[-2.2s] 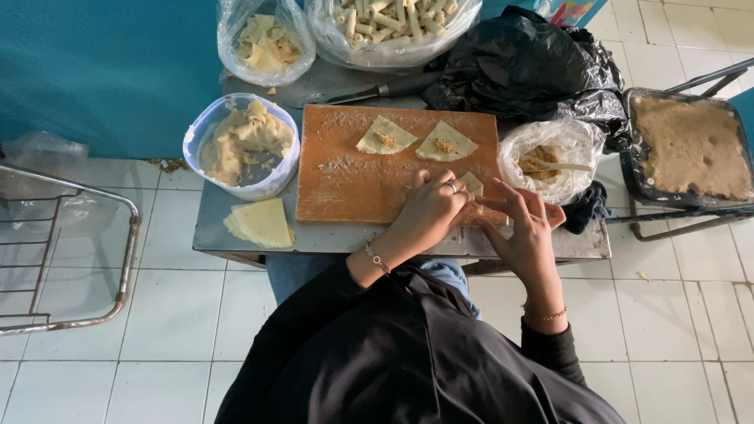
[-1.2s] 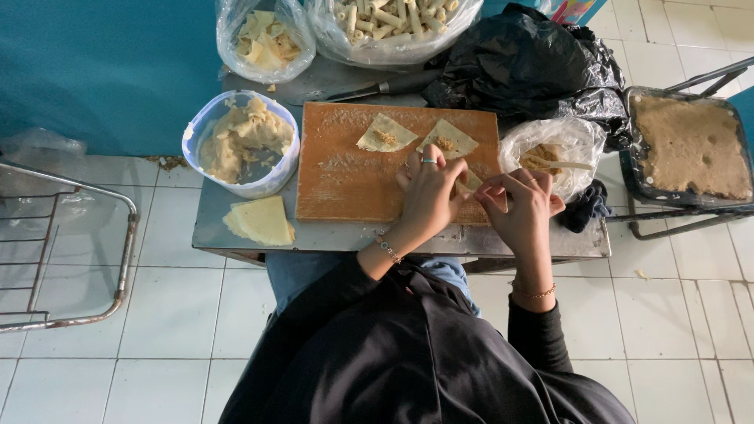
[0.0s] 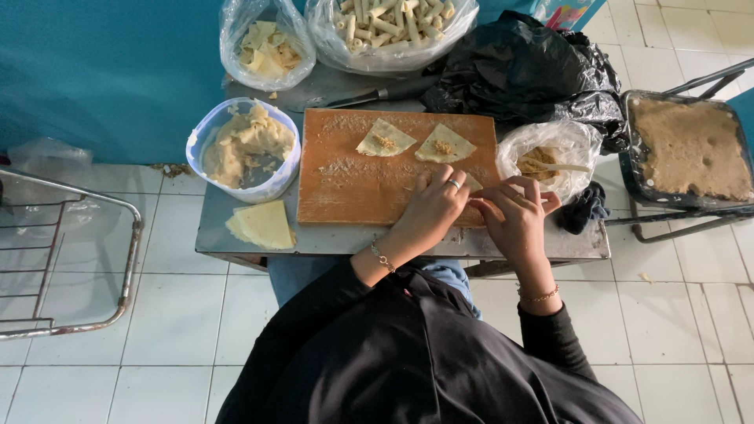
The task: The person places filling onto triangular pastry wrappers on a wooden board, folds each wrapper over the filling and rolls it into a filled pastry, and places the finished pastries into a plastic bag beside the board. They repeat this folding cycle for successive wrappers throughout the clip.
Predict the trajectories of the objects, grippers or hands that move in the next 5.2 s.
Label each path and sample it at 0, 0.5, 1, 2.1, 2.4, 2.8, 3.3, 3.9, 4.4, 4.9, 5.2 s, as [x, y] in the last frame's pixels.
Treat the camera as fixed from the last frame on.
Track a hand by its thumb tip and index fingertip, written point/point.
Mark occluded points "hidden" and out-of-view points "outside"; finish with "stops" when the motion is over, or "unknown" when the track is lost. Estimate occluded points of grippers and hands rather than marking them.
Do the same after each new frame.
filled triangular pastry wrapper: [471, 185] [468, 183] [471, 183] [468, 183] [468, 180] [470, 180] [469, 179] [464, 174] [448, 160] [429, 178] [421, 138]
left hand: [452, 201]/[457, 193] [455, 200]/[464, 189] [467, 195]/[466, 191] [462, 191]/[460, 186] [468, 187]/[462, 183] [455, 191]/[458, 181] [448, 197]/[453, 189] [440, 193]/[451, 170] [451, 195]/[438, 156] [435, 190]/[427, 190] [411, 195]/[404, 169]
right hand: [474, 202]/[477, 195] [476, 196]/[477, 185] [477, 202]/[482, 189] [477, 195]/[476, 184] [478, 191]/[476, 181] [483, 190]/[476, 176] [485, 194]/[473, 178] [482, 185]/[471, 173] [473, 177]/[462, 156] [441, 194]/[432, 155] [429, 142]/[416, 122]

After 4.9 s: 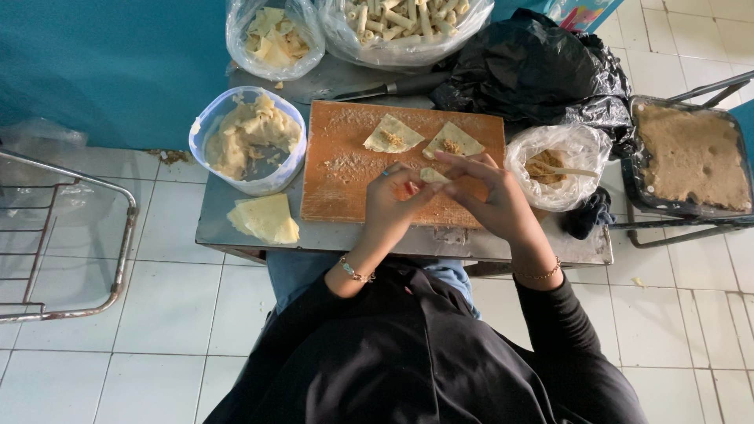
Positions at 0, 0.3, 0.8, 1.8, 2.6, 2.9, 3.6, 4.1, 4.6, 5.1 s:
filled triangular pastry wrapper: [434, 177] [427, 135] hidden hidden hidden hidden hidden hidden hidden hidden
left hand: [439, 189]/[430, 188] [414, 193]/[408, 166] [422, 182]/[413, 165] [442, 140]/[443, 134] [436, 148]/[448, 128] [435, 149]/[452, 127] [436, 153]/[433, 151] [442, 140]/[446, 140] [433, 150]/[431, 152] [431, 138]/[430, 140]
right hand: [445, 193]/[438, 153] [435, 140]/[422, 119] [424, 18]/outside [468, 146]/[479, 136] [457, 152]/[461, 123] [462, 154]/[462, 123] [454, 164]/[463, 134] [454, 143]/[450, 138] [456, 144]/[449, 139] [441, 144]/[445, 137]

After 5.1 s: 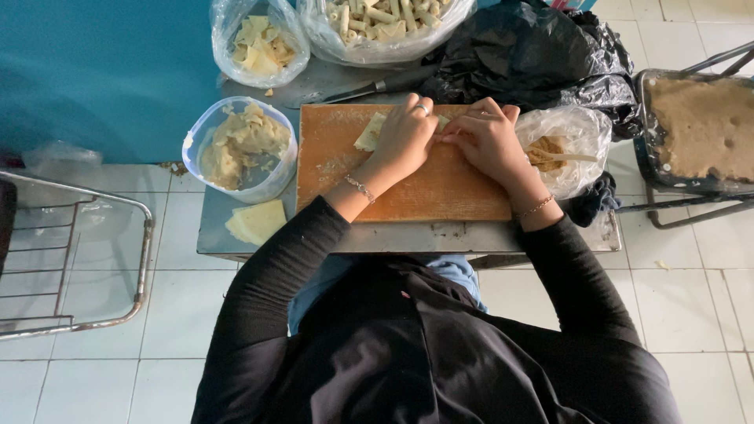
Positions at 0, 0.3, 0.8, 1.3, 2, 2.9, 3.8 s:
filled triangular pastry wrapper: [442, 126] [441, 127] [445, 126] [445, 121] [443, 116] [445, 111] [439, 107]
left hand: [429, 131]/[429, 133] [434, 127]/[431, 131] [449, 135]/[433, 133] [432, 137]/[428, 137] [427, 126]/[422, 128] [430, 127]/[431, 119] [365, 135]/[368, 118]
right hand: [438, 138]/[442, 130] [437, 133]/[442, 128] [448, 138]/[444, 125] [447, 133]/[445, 132] [443, 127]/[443, 121] [449, 119]/[440, 93] [446, 109]/[430, 96]

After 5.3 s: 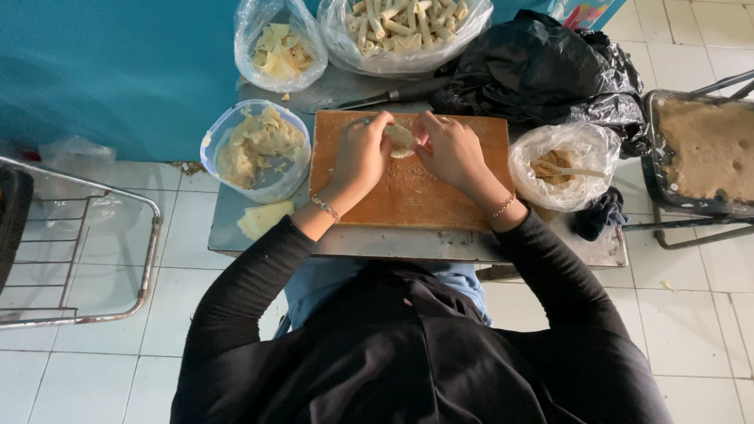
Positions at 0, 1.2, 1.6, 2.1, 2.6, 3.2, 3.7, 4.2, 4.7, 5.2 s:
filled triangular pastry wrapper: [401, 140] [394, 138] [394, 134] [393, 132] [393, 132] [388, 128] [391, 128] [388, 124] [390, 126] [388, 117]
left hand: [385, 136]/[390, 124] [390, 155]/[388, 145] [390, 144]/[389, 143] [389, 145]/[383, 144] [390, 152]/[383, 150] [385, 139]/[382, 137] [386, 144]/[382, 142] [379, 143]/[376, 145] [373, 147]/[376, 139] [371, 143]/[374, 135]
right hand: [415, 146]/[420, 133] [407, 158]/[402, 118] [401, 151]/[400, 126] [402, 144]/[406, 136] [407, 145]/[402, 141] [396, 138]/[394, 134] [397, 137]/[395, 135] [396, 138]/[398, 134] [407, 139]/[397, 129] [403, 132]/[392, 112]

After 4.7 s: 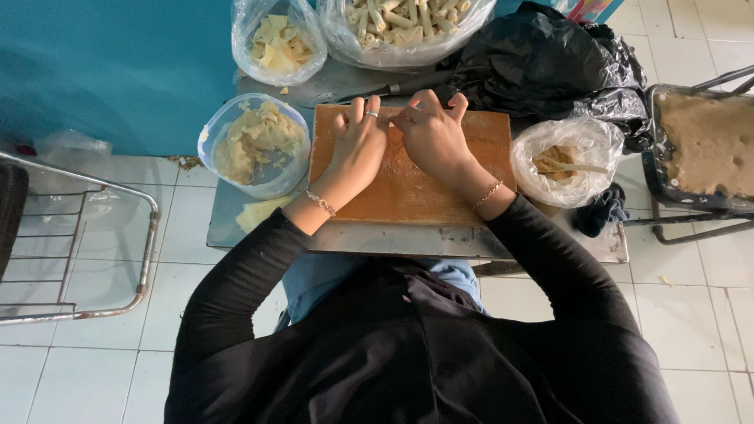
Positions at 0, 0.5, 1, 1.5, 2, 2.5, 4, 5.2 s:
small stack of pastry wrappers: hidden hidden hidden hidden [274, 216] [262, 211] [381, 184] [380, 197]
left hand: [373, 142]/[376, 133] [371, 137]/[374, 129] [358, 140]/[375, 102] [269, 218]/[266, 204] [278, 222]/[249, 202] [268, 216]/[259, 205] [362, 186]/[370, 177] [357, 194]/[357, 196]
right hand: [407, 134]/[397, 123] [403, 126]/[392, 106] [405, 124]/[390, 111] [405, 110]/[388, 105] [406, 111]/[386, 99] [418, 105]/[408, 60] [375, 210]/[390, 183] [469, 185]/[468, 192]

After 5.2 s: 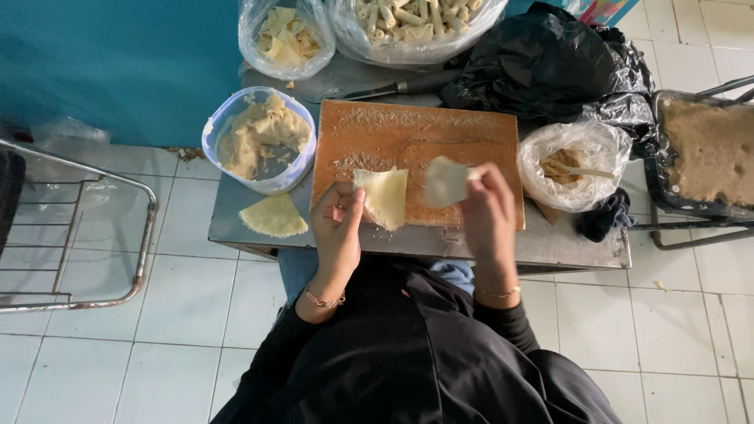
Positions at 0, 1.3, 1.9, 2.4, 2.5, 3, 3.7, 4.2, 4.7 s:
small stack of pastry wrappers: [383, 196] [409, 217] [368, 196] [371, 199] [372, 199] [388, 195] [398, 190] [405, 193] [347, 184]
empty triangular pastry wrapper: [447, 181] [497, 202] stops
empty triangular pastry wrapper: hidden hidden [436, 213] [428, 203] [428, 203] [432, 192] stops
left hand: [360, 192]/[360, 194] [393, 206]/[395, 211] [346, 187]/[348, 193] [350, 191]/[351, 196] [351, 190]/[352, 197] [377, 203]/[377, 202] [391, 208]/[389, 196] [399, 212]/[392, 194] [338, 187]/[322, 168]
right hand: [473, 186]/[472, 193] [426, 203]/[435, 194] [429, 196]/[423, 192] [427, 196]/[408, 185] [424, 195]/[408, 183] [385, 222]/[398, 200] [399, 219]/[407, 200] [419, 203]/[420, 201] [456, 166]/[456, 176]

